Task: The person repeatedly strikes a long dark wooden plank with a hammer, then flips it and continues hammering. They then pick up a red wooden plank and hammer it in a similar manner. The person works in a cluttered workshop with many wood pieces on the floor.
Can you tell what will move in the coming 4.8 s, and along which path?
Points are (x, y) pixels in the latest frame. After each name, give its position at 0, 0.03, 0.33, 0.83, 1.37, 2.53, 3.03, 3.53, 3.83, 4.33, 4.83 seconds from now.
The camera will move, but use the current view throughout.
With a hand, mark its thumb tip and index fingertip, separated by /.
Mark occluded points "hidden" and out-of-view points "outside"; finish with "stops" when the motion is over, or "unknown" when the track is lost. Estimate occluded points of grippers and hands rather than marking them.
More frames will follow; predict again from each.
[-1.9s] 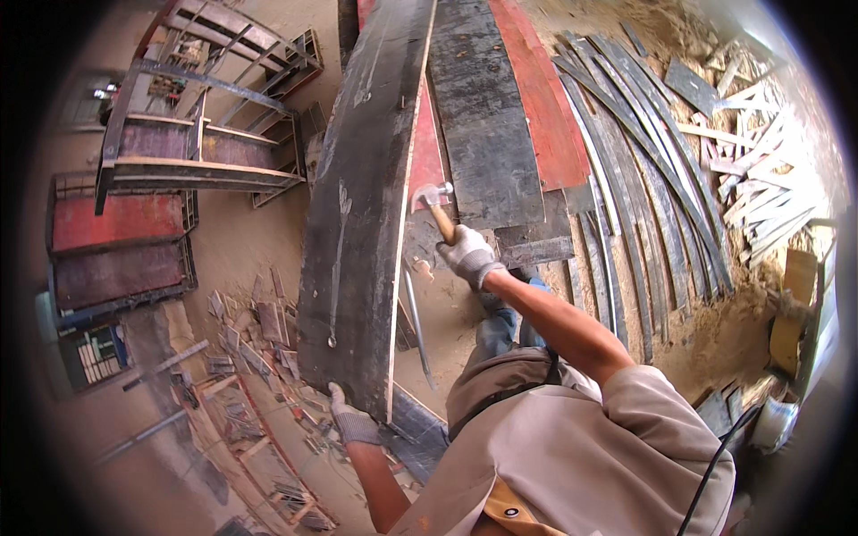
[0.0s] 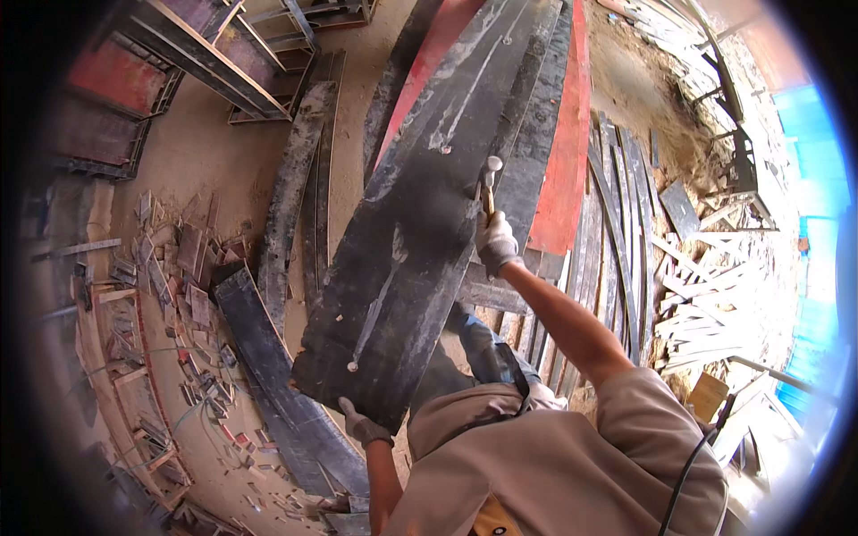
long dark wooden plank: (432, 194) (432, 196) (434, 195) (431, 193) (432, 196) (415, 211) (410, 201) (409, 206) (423, 192) (432, 200) (431, 228)
claw hammer with wooden handle: (488, 197) (488, 203) (493, 218) (517, 179) (506, 196) (547, 196) (466, 212) (473, 275) (520, 200) (515, 213) (493, 279)
left hand: (341, 396)/(357, 393) (341, 396)/(357, 394) (341, 402)/(359, 398) (336, 400)/(350, 396) (341, 400)/(358, 394) (335, 399)/(352, 398) (361, 413)/(374, 427) (352, 405)/(369, 425) (335, 410)/(348, 420) (305, 427)/(310, 439) (223, 348)/(212, 347)
right hand: (484, 206)/(489, 219) (483, 215)/(491, 223) (487, 229)/(497, 230) (513, 201)/(525, 199) (501, 208)/(517, 212) (536, 219)/(547, 214) (495, 205)/(494, 199) (461, 282)/(466, 285) (501, 202)/(492, 210) (492, 217)/(491, 225) (469, 284)/(464, 288)

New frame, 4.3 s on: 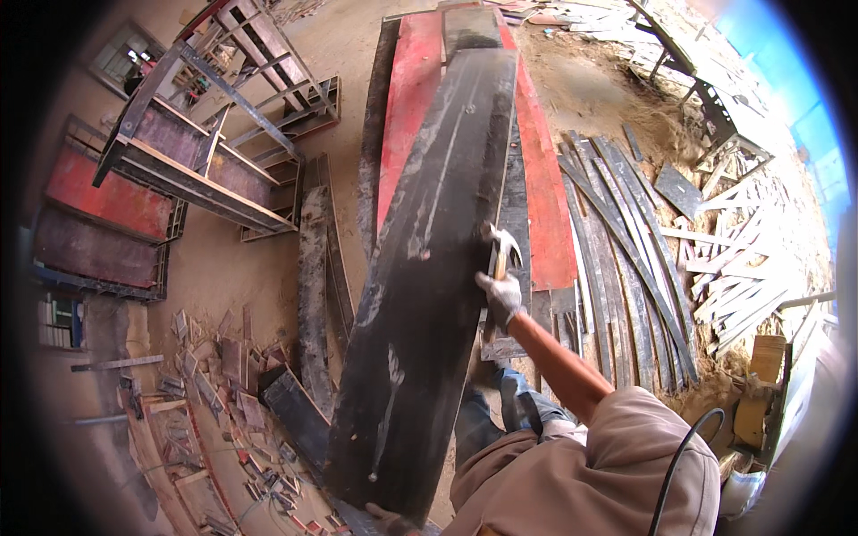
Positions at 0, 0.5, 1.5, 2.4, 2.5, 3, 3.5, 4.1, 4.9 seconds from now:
long dark wooden plank: (426, 275) (432, 300) (493, 262) (504, 274) (507, 274) (489, 272) (473, 277) (480, 277) (540, 254)
claw hammer with wooden handle: (500, 264) (502, 328) (584, 349) (522, 329) (521, 338) (508, 251) (452, 248) (448, 269) (602, 263)
left hand: (361, 498)/(369, 510) (273, 436)/(264, 437) (443, 310)/(420, 304) (425, 270)/(400, 266) (425, 270)/(400, 266) (429, 270)/(402, 265) (430, 273)/(405, 270) (407, 294)/(400, 282) (483, 247)/(472, 229)
right hand: (479, 274)/(483, 281) (481, 340)/(478, 345) (572, 357)/(571, 360) (510, 331)/(517, 333) (511, 335)/(516, 336) (501, 258)/(493, 275) (447, 245)/(437, 263) (428, 272)/(437, 276) (600, 270)/(604, 284)

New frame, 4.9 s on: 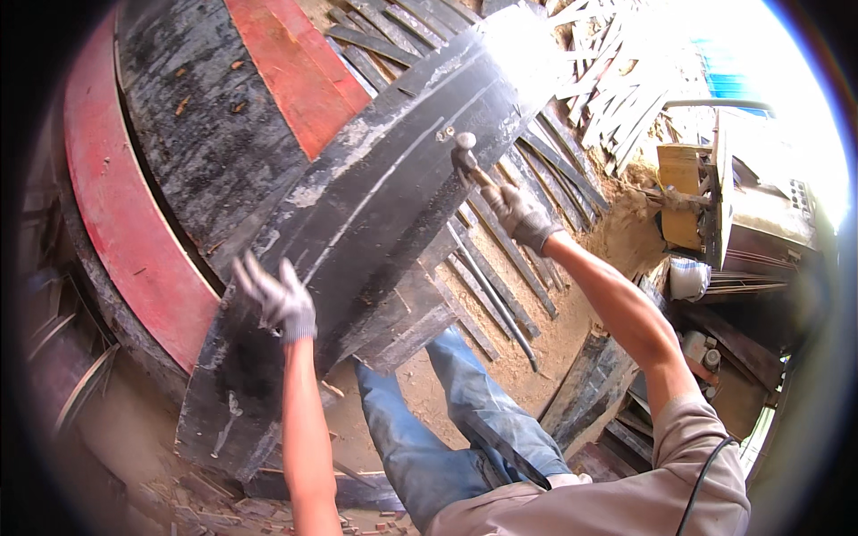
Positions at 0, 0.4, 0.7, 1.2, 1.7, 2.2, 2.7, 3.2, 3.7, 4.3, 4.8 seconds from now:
long dark wooden plank: (369, 214) (392, 199) (389, 200) (389, 195) (391, 193) (402, 179) (410, 181) (401, 182) (402, 178) (399, 179) (397, 188)
claw hammer with wooden handle: (480, 178) (470, 171) (465, 168) (486, 216) (469, 110) (414, 99) (369, 119) (365, 125) (539, 98) (528, 146) (525, 182)
left hand: (280, 266)/(246, 257) (292, 206)/(259, 203) (289, 208)/(258, 205) (290, 209)/(260, 206) (293, 209)/(260, 207) (296, 211)/(261, 208) (290, 214)/(259, 211) (285, 214)/(253, 211) (283, 212)/(253, 211) (283, 214)/(254, 210) (280, 204)/(252, 197)
right hand: (483, 194)/(495, 209) (483, 187)/(494, 195) (475, 183)/(489, 192) (482, 222)/(491, 220) (470, 119)/(456, 146) (397, 92)/(375, 99) (339, 117)/(363, 132) (353, 148)/(365, 151) (534, 102)/(526, 124) (523, 161)/(528, 168) (510, 187)/(507, 195)

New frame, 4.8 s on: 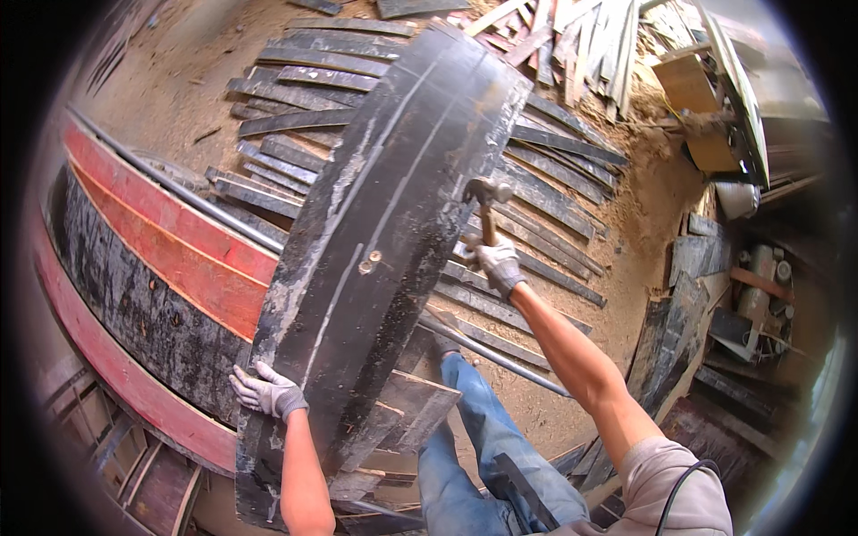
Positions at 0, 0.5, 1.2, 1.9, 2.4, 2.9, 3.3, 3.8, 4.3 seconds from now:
long dark wooden plank: (355, 288) (376, 329) (378, 335) (371, 341) (360, 340) (351, 335) (353, 337) (362, 337) (367, 345)
claw hammer with wooden handle: (488, 221) (490, 349) (586, 263) (533, 273) (527, 279) (603, 290) (588, 284) (552, 290) (562, 303)
left hand: (256, 362)/(233, 367) (263, 408)/(241, 406) (269, 389)/(244, 401) (264, 396)/(240, 407) (259, 394)/(236, 403) (256, 392)/(236, 384) (265, 393)/(239, 394) (260, 391)/(236, 401) (264, 392)/(239, 403)
right hand: (471, 238)/(473, 246) (475, 359)/(475, 372) (591, 269)/(563, 284) (528, 277)/(515, 289) (519, 286)/(522, 292) (591, 303)/(587, 302) (573, 294)/(574, 292) (545, 303)/(551, 305) (548, 311)/(555, 308)

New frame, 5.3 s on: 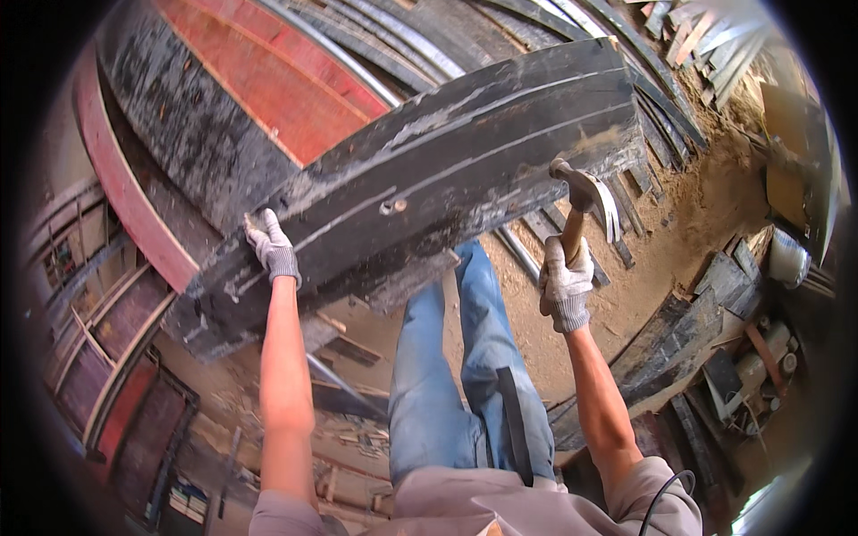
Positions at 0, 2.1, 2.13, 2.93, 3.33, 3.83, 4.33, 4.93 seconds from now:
long dark wooden plank: (375, 214) (340, 242) (341, 237) (354, 220) (368, 215) (372, 225) (373, 226) (371, 236)
claw hammer with wooden handle: (575, 225) (463, 301) (457, 295) (490, 290) (559, 208) (590, 256) (566, 256) (574, 279)
left hand: (267, 215)/(244, 221) (372, 279)/(370, 268) (374, 279)/(372, 268) (362, 282)/(368, 271) (351, 276)/(362, 265) (351, 292)/(358, 282) (350, 295)/(358, 285) (350, 298)/(359, 290)
right hand: (552, 240)/(553, 247) (456, 321)/(463, 299) (457, 316)/(467, 300) (482, 318)/(500, 305) (559, 228)/(568, 249) (570, 278)/(577, 259) (557, 286)/(567, 279) (559, 309)/(567, 303)

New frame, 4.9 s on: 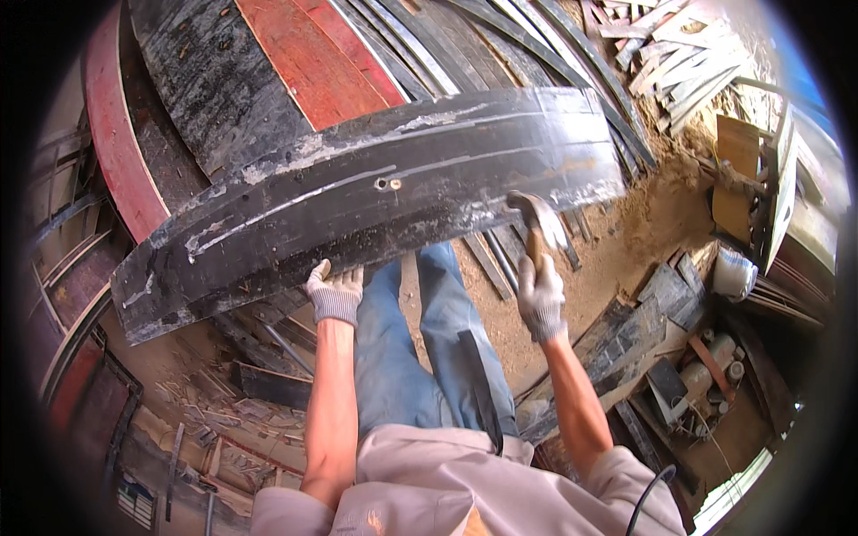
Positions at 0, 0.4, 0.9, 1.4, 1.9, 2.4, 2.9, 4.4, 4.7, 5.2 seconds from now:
long dark wooden plank: (351, 201) (351, 206) (325, 209) (316, 211) (318, 212) (331, 204) (292, 205) (270, 200) (268, 201) (273, 195)
claw hammer with wooden handle: (536, 241) (548, 256) (519, 208) (395, 140) (388, 129) (406, 128) (402, 102) (213, 236) (202, 217) (248, 237)
left hand: (323, 259)/(332, 253) (318, 263)/(329, 259) (318, 252)/(338, 244) (312, 259)/(336, 255) (318, 258)/(342, 259) (320, 260)/(341, 260) (326, 236)/(337, 230) (362, 224)/(369, 227) (373, 230)/(368, 228) (379, 220)/(386, 221)
right hand: (524, 265)/(530, 264) (536, 257)/(540, 244) (508, 226)/(509, 241) (392, 155)/(406, 165) (384, 144)/(404, 153) (404, 148)/(417, 151) (392, 111)/(410, 125) (215, 249)/(254, 257) (208, 235)/(239, 248) (259, 260)/(275, 256)

